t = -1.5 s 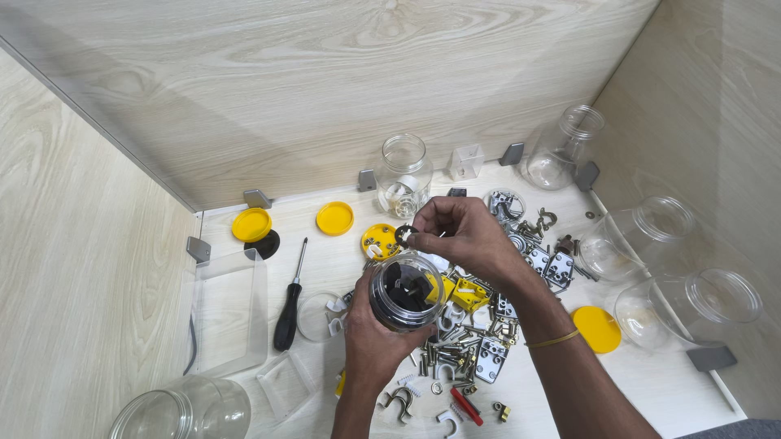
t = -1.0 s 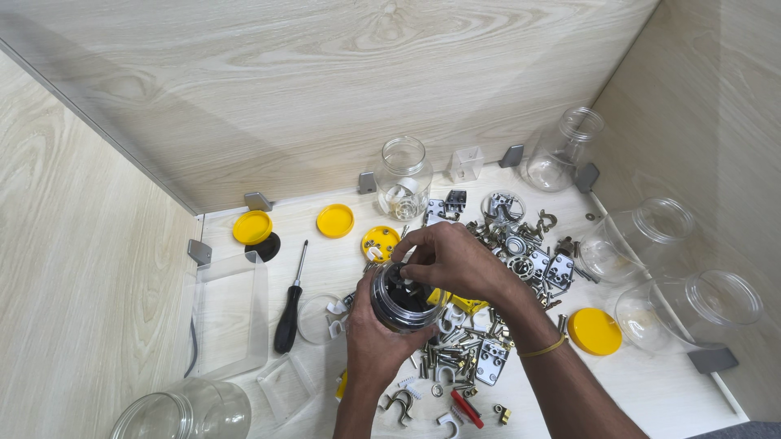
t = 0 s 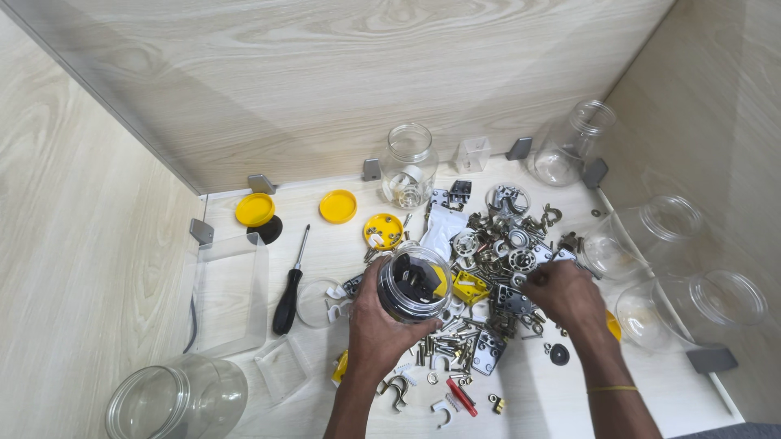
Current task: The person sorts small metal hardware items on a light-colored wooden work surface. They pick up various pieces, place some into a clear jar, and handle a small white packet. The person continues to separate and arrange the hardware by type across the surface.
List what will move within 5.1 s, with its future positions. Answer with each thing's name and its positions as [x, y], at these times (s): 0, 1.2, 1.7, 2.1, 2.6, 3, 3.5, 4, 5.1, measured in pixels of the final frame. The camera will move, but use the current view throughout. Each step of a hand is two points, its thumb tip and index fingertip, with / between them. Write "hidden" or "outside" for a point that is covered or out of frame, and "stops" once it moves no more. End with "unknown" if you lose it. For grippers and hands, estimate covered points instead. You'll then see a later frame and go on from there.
clear jar of black parts: [412, 287] [431, 298] [439, 298] [432, 294] [416, 286] [416, 284] [416, 277] [454, 244] [511, 235]
black plastic disc: [559, 354] hidden [460, 284] [448, 283] hidden hidden hidden hidden hidden
left hand: [440, 325]/[386, 258] [460, 341]/[402, 263] [466, 343]/[413, 263] [463, 337]/[406, 258] [450, 327]/[397, 257] [446, 325]/[394, 256] [446, 328]/[386, 245] [390, 319]/[342, 279] [429, 329]/[407, 283]
right hand: [525, 290]/[531, 288] [520, 273]/[520, 266] [463, 273]/[464, 271] [458, 272]/[450, 260] [447, 289]/[442, 250] [421, 333]/[423, 238] [420, 331]/[424, 238] [451, 282]/[485, 202] [499, 258]/[559, 204]

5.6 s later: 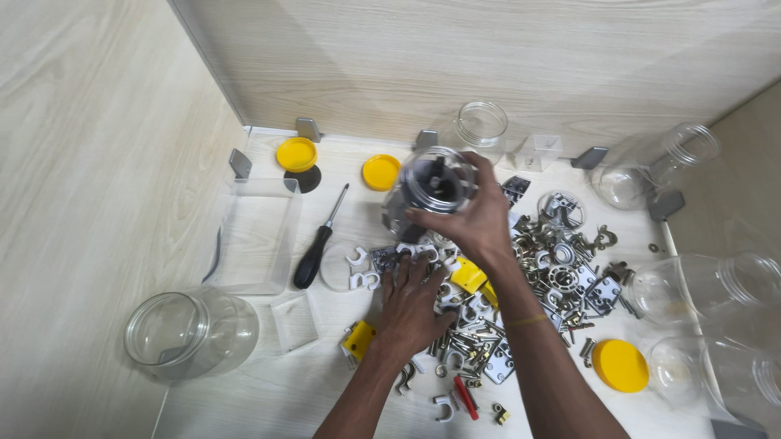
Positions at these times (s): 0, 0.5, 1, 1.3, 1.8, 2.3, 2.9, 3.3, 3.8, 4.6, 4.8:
clear jar of black parts: [428, 194] [368, 189] [379, 194] stops
small white packet: [500, 223] [500, 223] [500, 223] [500, 230] [465, 226] [462, 241] [473, 244] [477, 242] [503, 250] [508, 251] [510, 252]
left hand: [452, 318]/[443, 266] [440, 309]/[430, 253] [457, 295]/[451, 251] [470, 296]/[463, 256] [452, 212]/[459, 226] [453, 235]/[456, 248] [461, 244]/[462, 249] [464, 248]/[465, 250] [470, 255]/[470, 254] [475, 260]/[476, 259] [475, 261]/[476, 258]
right hand: [410, 222]/[461, 155] [348, 212]/[390, 149] [479, 255]/[514, 230] [484, 232]/[526, 208] [471, 226]/[470, 219] [455, 255]/[457, 244] [469, 259]/[464, 249] [468, 267]/[467, 253] [480, 271]/[478, 259] [483, 276]/[483, 260] [485, 274]/[485, 260]

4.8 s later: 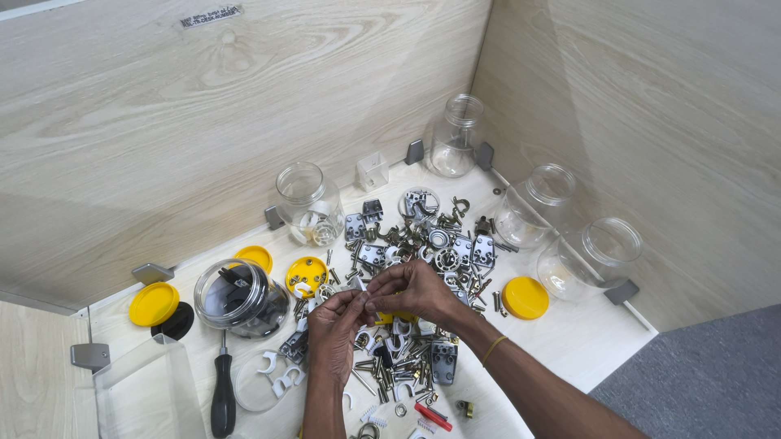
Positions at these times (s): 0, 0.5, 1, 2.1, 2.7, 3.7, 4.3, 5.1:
small white packet: [361, 289] [362, 289] [364, 297] [359, 292] [362, 295] [351, 292] [364, 309] [414, 310]
left hand: [362, 297]/[364, 293] [364, 299]/[366, 293] [363, 297]/[363, 297] [362, 297]/[364, 294] [361, 299]/[365, 296] [353, 294]/[358, 318] [368, 304]/[374, 324] [415, 291]/[410, 315]
right hand: [372, 307]/[369, 293] [376, 308]/[371, 294] [373, 310]/[368, 299] [370, 310]/[365, 295] [372, 308]/[366, 291] [360, 301]/[368, 308] [364, 333]/[386, 327] [418, 305]/[425, 321]

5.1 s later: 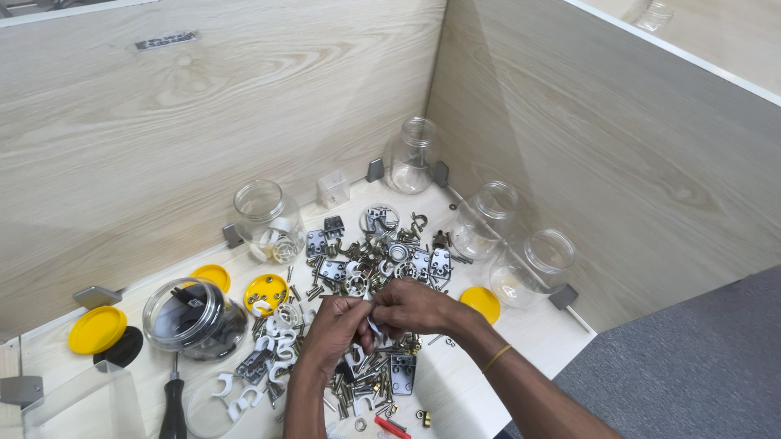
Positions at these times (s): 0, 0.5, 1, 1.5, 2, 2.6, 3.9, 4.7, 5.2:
small white packet: [371, 320] [392, 296] [392, 289] [379, 285] [375, 284] [352, 299] [325, 294] [312, 295] [322, 296]
left hand: [372, 301]/[368, 325] [389, 283]/[384, 305] [388, 285]/[390, 306] [383, 288]/[382, 311] [343, 270]/[336, 300] [312, 288]/[327, 313] [294, 283]/[312, 298] [278, 280]/[291, 288] [290, 282]/[302, 292]
right hand: [375, 314]/[382, 330] [396, 292]/[402, 308] [403, 289]/[417, 296] [389, 287]/[373, 270] [396, 277]/[368, 263] [364, 296]/[352, 282] [350, 293]/[341, 289] [334, 298]/[320, 302] [348, 295]/[332, 294]

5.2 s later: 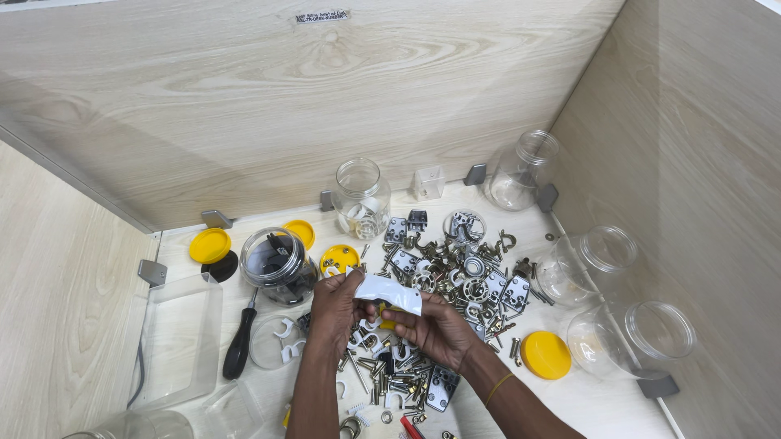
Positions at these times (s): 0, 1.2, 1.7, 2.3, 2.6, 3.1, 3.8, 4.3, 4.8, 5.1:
small white packet: [388, 293] [390, 285] [390, 292] [396, 299] [391, 294] [385, 293] [383, 292] [413, 293] [404, 291] [404, 292]
left hand: [363, 270]/[371, 282] [366, 267]/[374, 281] [364, 271]/[373, 287] [374, 282]/[383, 290] [375, 274]/[374, 289] [370, 274]/[349, 296] [372, 278]/[375, 281] [410, 279]/[398, 294] [389, 273]/[389, 281] [389, 268]/[391, 273]
right hand: [413, 300]/[398, 293] [412, 284]/[396, 288] [411, 297]/[401, 292] [426, 296]/[412, 301] [420, 296]/[405, 303] [411, 305]/[392, 311] [419, 289]/[407, 299] [425, 299]/[420, 285] [426, 309]/[409, 294] [421, 304]/[410, 297]

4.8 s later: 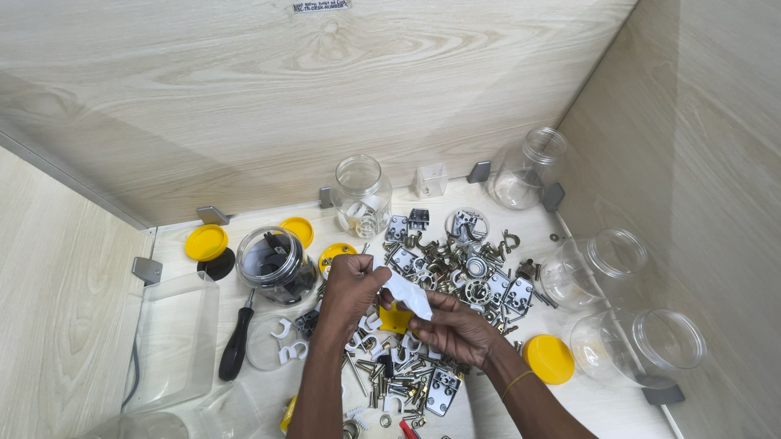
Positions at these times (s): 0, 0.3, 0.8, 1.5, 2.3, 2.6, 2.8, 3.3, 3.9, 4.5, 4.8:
small white packet: [404, 291] [404, 292] [404, 285] [397, 277] [363, 270] [379, 264] [381, 260] [386, 259] [389, 264] [382, 273] [386, 273]
left hand: [388, 274]/[388, 282] [388, 268]/[390, 273] [380, 270]/[382, 276] [378, 269]/[377, 280] [358, 263]/[356, 283] [376, 262]/[383, 272] [376, 256]/[384, 271] [380, 257]/[390, 261] [387, 262]/[393, 270] [368, 259]/[359, 255] [382, 261]/[373, 255]
right hand: [426, 310]/[408, 295] [421, 304]/[410, 298] [431, 292]/[419, 283] [432, 284]/[427, 282] [438, 279]/[437, 279] [423, 285]/[425, 277] [417, 275]/[415, 266] [431, 264]/[424, 258] [420, 278]/[414, 259] [419, 284]/[416, 261] [419, 277]/[412, 259]

